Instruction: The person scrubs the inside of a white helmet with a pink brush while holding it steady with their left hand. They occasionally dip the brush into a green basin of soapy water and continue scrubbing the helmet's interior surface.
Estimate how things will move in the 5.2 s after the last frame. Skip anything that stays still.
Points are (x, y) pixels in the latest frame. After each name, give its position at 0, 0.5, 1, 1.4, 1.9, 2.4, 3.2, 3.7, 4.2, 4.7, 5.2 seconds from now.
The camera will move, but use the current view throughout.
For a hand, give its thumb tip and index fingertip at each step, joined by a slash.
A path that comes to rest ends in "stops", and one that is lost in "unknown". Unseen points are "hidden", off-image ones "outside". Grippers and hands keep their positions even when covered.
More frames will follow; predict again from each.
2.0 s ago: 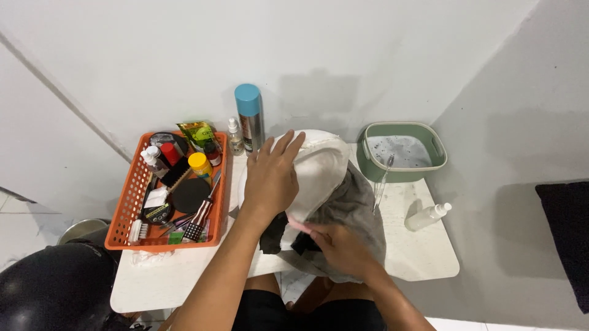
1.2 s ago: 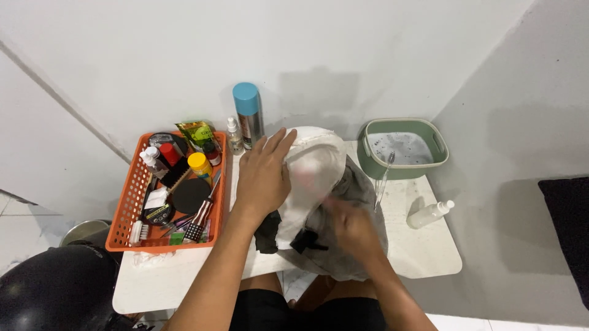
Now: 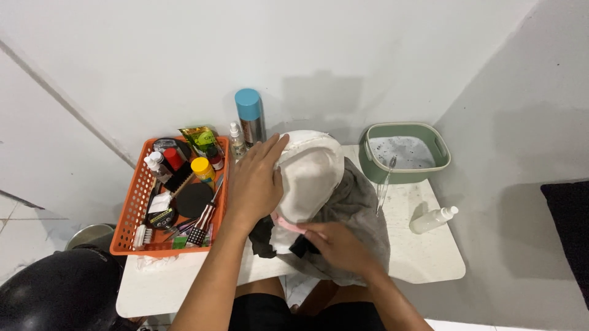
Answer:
white helmet: (294, 181) (292, 181) (294, 181) (299, 183) (300, 179) (298, 180) (296, 179) (297, 179) (298, 180) (300, 184) (316, 177)
pink brush: (297, 228) (315, 186) (302, 223) (320, 216) (325, 223) (320, 226) (314, 223) (313, 230) (312, 233) (322, 227) (318, 227)
left hand: (273, 170)/(285, 137) (268, 172)/(280, 137) (279, 173)/(292, 138) (281, 174)/(301, 139) (286, 176)/(310, 141) (286, 176)/(314, 142) (296, 175)/(315, 140) (294, 175)/(313, 139) (291, 175)/(312, 140) (302, 186)/(303, 148) (294, 197)/(300, 156)
right hand: (304, 232)/(294, 226) (327, 205)/(320, 198) (316, 230)/(307, 225) (328, 219)/(325, 231) (335, 237)/(319, 220) (328, 235)/(319, 243) (313, 222)/(325, 250) (318, 231)/(338, 250) (312, 236)/(305, 231) (328, 231)/(322, 226) (332, 236)/(351, 251)

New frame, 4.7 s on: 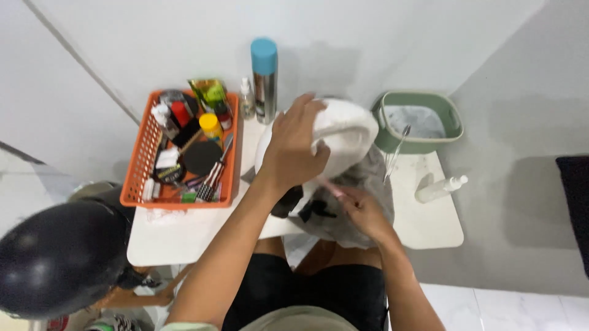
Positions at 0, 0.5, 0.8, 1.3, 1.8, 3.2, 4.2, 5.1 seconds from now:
white helmet: (318, 143) (337, 135) (341, 134) (332, 130) (332, 127) (331, 127) (333, 129) (331, 132)
pink brush: (333, 189) (329, 189) (330, 186) (343, 153) (333, 185) (326, 182) (326, 186) (327, 181)
left hand: (320, 145)/(325, 104) (313, 154)/(323, 112) (311, 158)/(324, 113) (309, 149)/(313, 112) (304, 160)/(312, 115) (300, 157)/(310, 109) (305, 157)/(318, 112) (301, 161)/(313, 113)
right hand: (339, 193)/(332, 189) (341, 198)/(359, 213) (348, 197)/(333, 190) (362, 175)/(355, 164) (355, 187)/(325, 184) (345, 192)/(330, 186) (351, 198)/(338, 192) (345, 190)/(329, 190)

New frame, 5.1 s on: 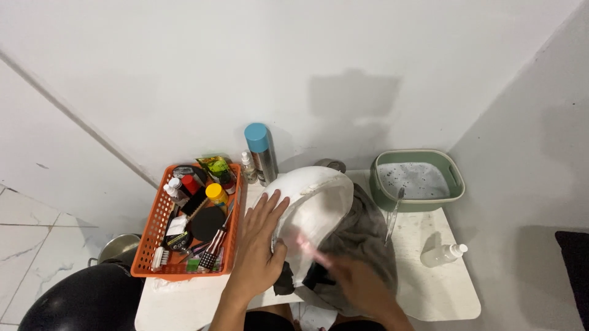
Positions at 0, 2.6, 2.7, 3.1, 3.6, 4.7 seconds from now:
pink brush: (315, 254) hidden (315, 265) (319, 246) (309, 261) (321, 243)

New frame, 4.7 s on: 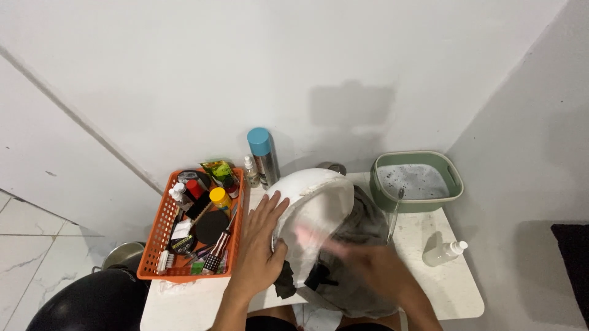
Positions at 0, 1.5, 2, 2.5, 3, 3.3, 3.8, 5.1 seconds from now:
pink brush: (324, 242) (315, 259) (333, 220) (308, 261) (343, 213) (346, 215) (316, 259) (302, 254)
right hand: (344, 255)/(333, 249) (330, 267)/(320, 263) (349, 242)/(345, 228) (327, 268)/(317, 261) (361, 240)/(356, 225) (364, 243)/(360, 229) (337, 271)/(330, 264) (316, 259)/(307, 253)

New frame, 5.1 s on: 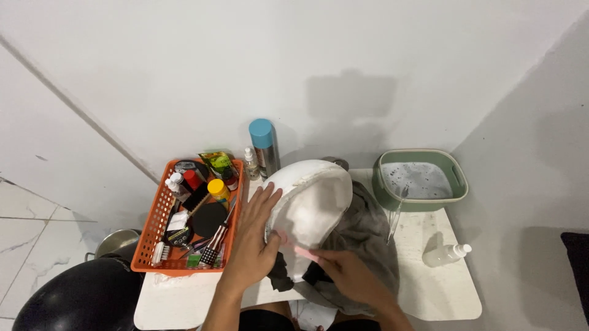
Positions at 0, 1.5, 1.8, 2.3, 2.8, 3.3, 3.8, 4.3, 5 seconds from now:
pink brush: (303, 251) (322, 214) (324, 216) (304, 241) (318, 230) (322, 225) (319, 239) (339, 213) (310, 255)
left hand: (274, 232)/(280, 191) (277, 234)/(286, 193) (277, 235)/(287, 193) (276, 233)/(284, 191) (276, 233)/(286, 192) (274, 235)/(286, 193) (276, 234)/(287, 191) (278, 235)/(289, 194) (273, 231)/(271, 205)
right hand: (318, 257)/(307, 250) (336, 232)/(330, 221) (337, 234)/(333, 221) (324, 255)/(314, 248) (337, 249)/(323, 239) (339, 241)/(329, 227) (334, 256)/(320, 238) (353, 235)/(342, 230) (328, 270)/(321, 259)

